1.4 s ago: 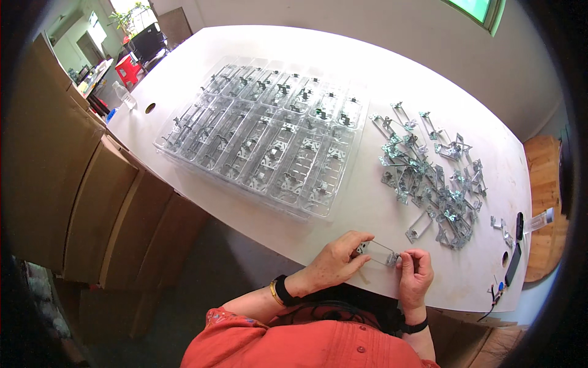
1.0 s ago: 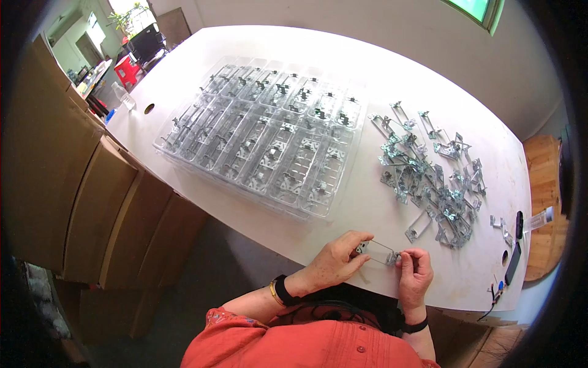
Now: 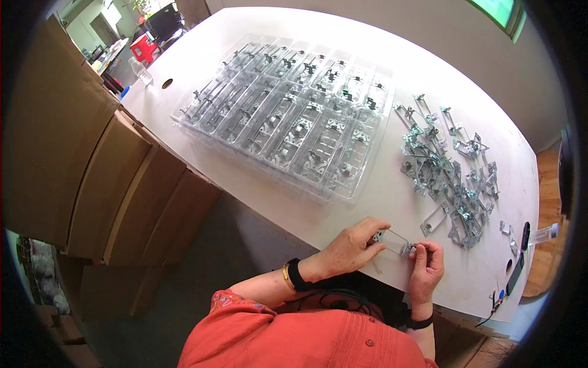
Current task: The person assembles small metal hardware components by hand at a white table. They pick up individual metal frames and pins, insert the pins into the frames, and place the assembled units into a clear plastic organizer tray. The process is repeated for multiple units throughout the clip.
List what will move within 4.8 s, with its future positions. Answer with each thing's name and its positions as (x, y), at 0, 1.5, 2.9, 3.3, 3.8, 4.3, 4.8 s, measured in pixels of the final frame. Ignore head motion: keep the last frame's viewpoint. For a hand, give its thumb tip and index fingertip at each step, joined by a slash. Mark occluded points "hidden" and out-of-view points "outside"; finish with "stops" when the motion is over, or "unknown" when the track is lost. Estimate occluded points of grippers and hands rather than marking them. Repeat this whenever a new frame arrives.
left hand: (384, 246)/(390, 224) (375, 246)/(381, 226) (370, 243)/(376, 221) stops

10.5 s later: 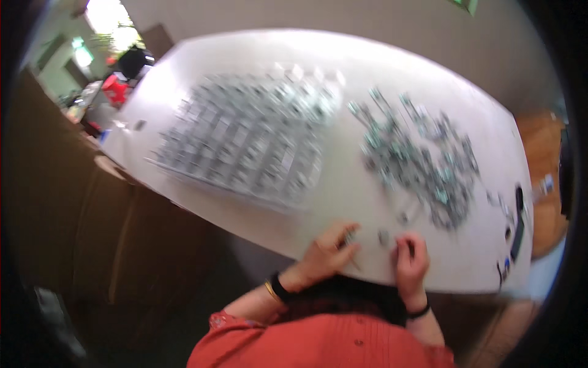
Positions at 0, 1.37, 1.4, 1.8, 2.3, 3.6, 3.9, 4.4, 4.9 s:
rectangular metal frame: (367, 236) (362, 237) (362, 238) (366, 238) (366, 241) (353, 235) stops
left hand: (354, 246)/(354, 225) (349, 248)/(349, 224) (349, 248)/(349, 223) (349, 244)/(349, 220) (354, 230)/(354, 208) (356, 233)/(355, 211) (353, 237)/(356, 221) (353, 239)/(358, 222) (349, 245)/(356, 219)
right hand: (399, 242)/(399, 241) (387, 245)/(394, 243) (387, 245)/(394, 244) (385, 247)/(392, 248) (375, 256)/(382, 255) (379, 256)/(382, 250) (380, 257)/(382, 250) (382, 255)/(382, 245) (380, 255)/(385, 246)

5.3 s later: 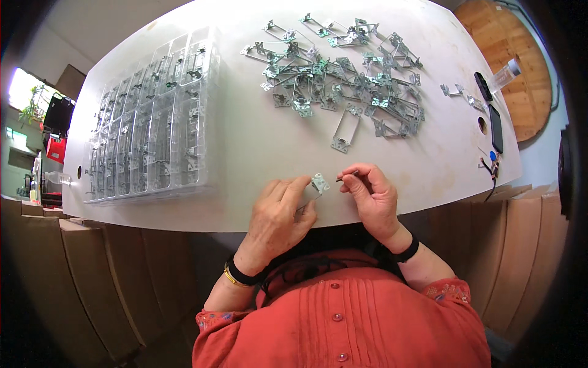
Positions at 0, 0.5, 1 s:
right hand: (344, 179)/(344, 173) (333, 176)/(335, 170) (332, 177)/(334, 171)

